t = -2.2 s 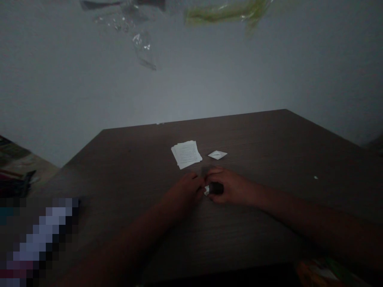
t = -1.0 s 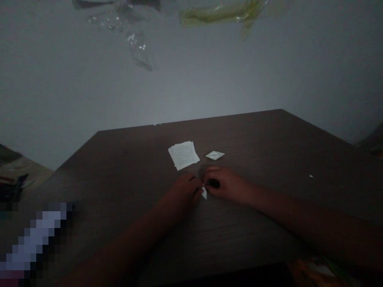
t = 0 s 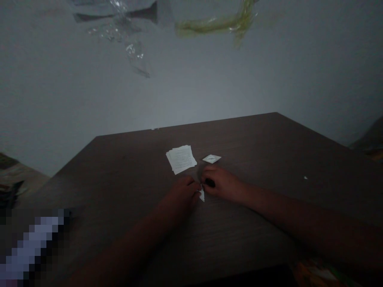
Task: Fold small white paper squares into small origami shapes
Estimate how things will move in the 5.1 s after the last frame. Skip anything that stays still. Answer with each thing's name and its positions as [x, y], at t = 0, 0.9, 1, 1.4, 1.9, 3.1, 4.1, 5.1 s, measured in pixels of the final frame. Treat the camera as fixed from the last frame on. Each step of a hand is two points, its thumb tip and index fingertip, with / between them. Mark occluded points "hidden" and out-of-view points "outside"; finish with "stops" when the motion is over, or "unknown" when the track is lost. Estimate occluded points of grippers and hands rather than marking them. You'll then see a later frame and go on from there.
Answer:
small white folded origami paper: [202, 194] [204, 191] [204, 192] [204, 191] [203, 187] [198, 187] [199, 189] [202, 185]
left hand: [196, 193]/[201, 196] [200, 201]/[204, 197] [199, 200]/[204, 195] [198, 197]/[203, 192] [192, 191]/[197, 192] [190, 190]/[198, 189] [193, 189]/[196, 194] [197, 186]/[198, 192]
right hand: [203, 187]/[202, 187] [209, 183]/[205, 186] [207, 183]/[206, 186] [205, 196]/[202, 193] [204, 187]/[205, 192] [201, 187]/[203, 194] [200, 188]/[202, 199] [205, 183]/[202, 188]

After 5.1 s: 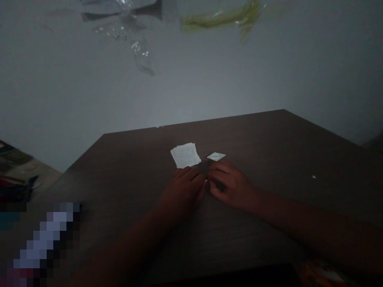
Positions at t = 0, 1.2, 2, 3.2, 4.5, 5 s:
left hand: [201, 182]/[202, 188] [197, 183]/[205, 179] [198, 182]/[203, 184] [187, 177]/[189, 180] [202, 179]/[202, 185] [204, 179]/[206, 187]
right hand: [209, 180]/[205, 184] [206, 189]/[208, 192] [206, 180]/[205, 182] [209, 177]/[211, 183] [210, 179]/[204, 184] [211, 179]/[213, 187]

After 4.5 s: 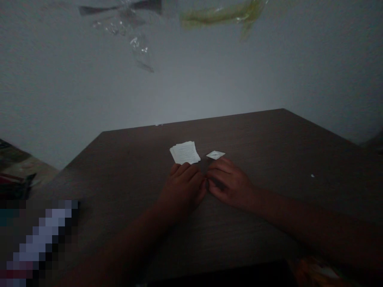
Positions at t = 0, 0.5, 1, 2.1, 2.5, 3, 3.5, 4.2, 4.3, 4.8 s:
small white folded origami paper: [206, 178] [208, 177] [206, 175] [203, 171] [205, 170] [206, 173] [204, 176] [205, 179] stops
left hand: [202, 178]/[202, 184] [203, 178]/[205, 186] [199, 176]/[202, 182] [194, 174]/[197, 180] [200, 180]/[204, 178] [200, 181]/[202, 182] [200, 183]/[206, 175] stops
right hand: [209, 177]/[203, 182] [211, 177]/[212, 186] [214, 173]/[216, 180] [215, 171]/[214, 176] [207, 177]/[205, 178] [202, 179]/[206, 180] [205, 181]/[205, 180] stops

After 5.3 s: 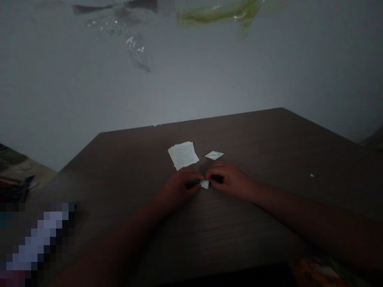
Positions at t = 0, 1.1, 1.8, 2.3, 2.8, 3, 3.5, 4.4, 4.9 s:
left hand: [198, 188]/[206, 182] [197, 198]/[210, 188] [203, 200]/[210, 195] [199, 194]/[207, 188] [197, 186]/[201, 189] [196, 186]/[202, 188] [197, 186]/[201, 192] [195, 186]/[208, 185] [202, 190]/[204, 188]
right hand: [208, 182]/[204, 184] [211, 185]/[207, 191] [212, 196]/[207, 197] [209, 201]/[203, 201] [212, 183]/[209, 186] [209, 186]/[207, 185] [210, 181]/[209, 181] [209, 186]/[211, 183] [212, 174]/[212, 176]

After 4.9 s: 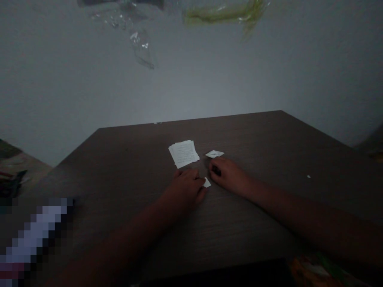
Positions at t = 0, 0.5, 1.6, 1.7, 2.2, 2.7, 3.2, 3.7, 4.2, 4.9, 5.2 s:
left hand: [201, 189]/[203, 187] [203, 185]/[202, 190] [199, 186]/[202, 191] [200, 187]/[202, 191] [199, 187]/[202, 192] [197, 190]/[201, 195] [197, 190]/[200, 192] [201, 189]/[203, 190] [198, 188]/[203, 193] [201, 195]/[203, 191] [202, 192]/[204, 187]
right hand: [211, 173]/[211, 174] [208, 187]/[210, 188] [209, 183]/[210, 184] [210, 181]/[210, 181] [208, 189]/[208, 189] [208, 187]/[208, 187] [208, 178]/[209, 180] [208, 187]/[209, 188] [207, 189]/[206, 190] [209, 180]/[209, 182] [213, 186]/[204, 187]

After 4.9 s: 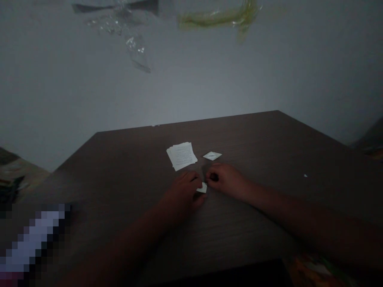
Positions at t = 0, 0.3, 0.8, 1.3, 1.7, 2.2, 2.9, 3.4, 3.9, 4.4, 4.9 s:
small white folded origami paper: [202, 188] [202, 188] [201, 187] [203, 187] [204, 188] [202, 178] [200, 177] [202, 179] [201, 181] [204, 185] [206, 181]
left hand: [200, 196]/[202, 192] [201, 194]/[203, 188] [200, 181]/[198, 188] [201, 184]/[200, 189] [201, 185]/[200, 190] [193, 175]/[192, 180] [191, 181]/[197, 178] [195, 185]/[202, 185] [199, 186]/[196, 185] [199, 188]/[200, 190] [205, 192]/[208, 190]
right hand: [207, 182]/[208, 184] [211, 188]/[203, 189] [202, 185]/[206, 188] [201, 186]/[205, 188] [203, 185]/[206, 188] [204, 177]/[210, 177] [208, 180]/[208, 181] [208, 183]/[206, 184] [202, 183]/[207, 180] [202, 182]/[205, 174] [204, 181]/[204, 178]

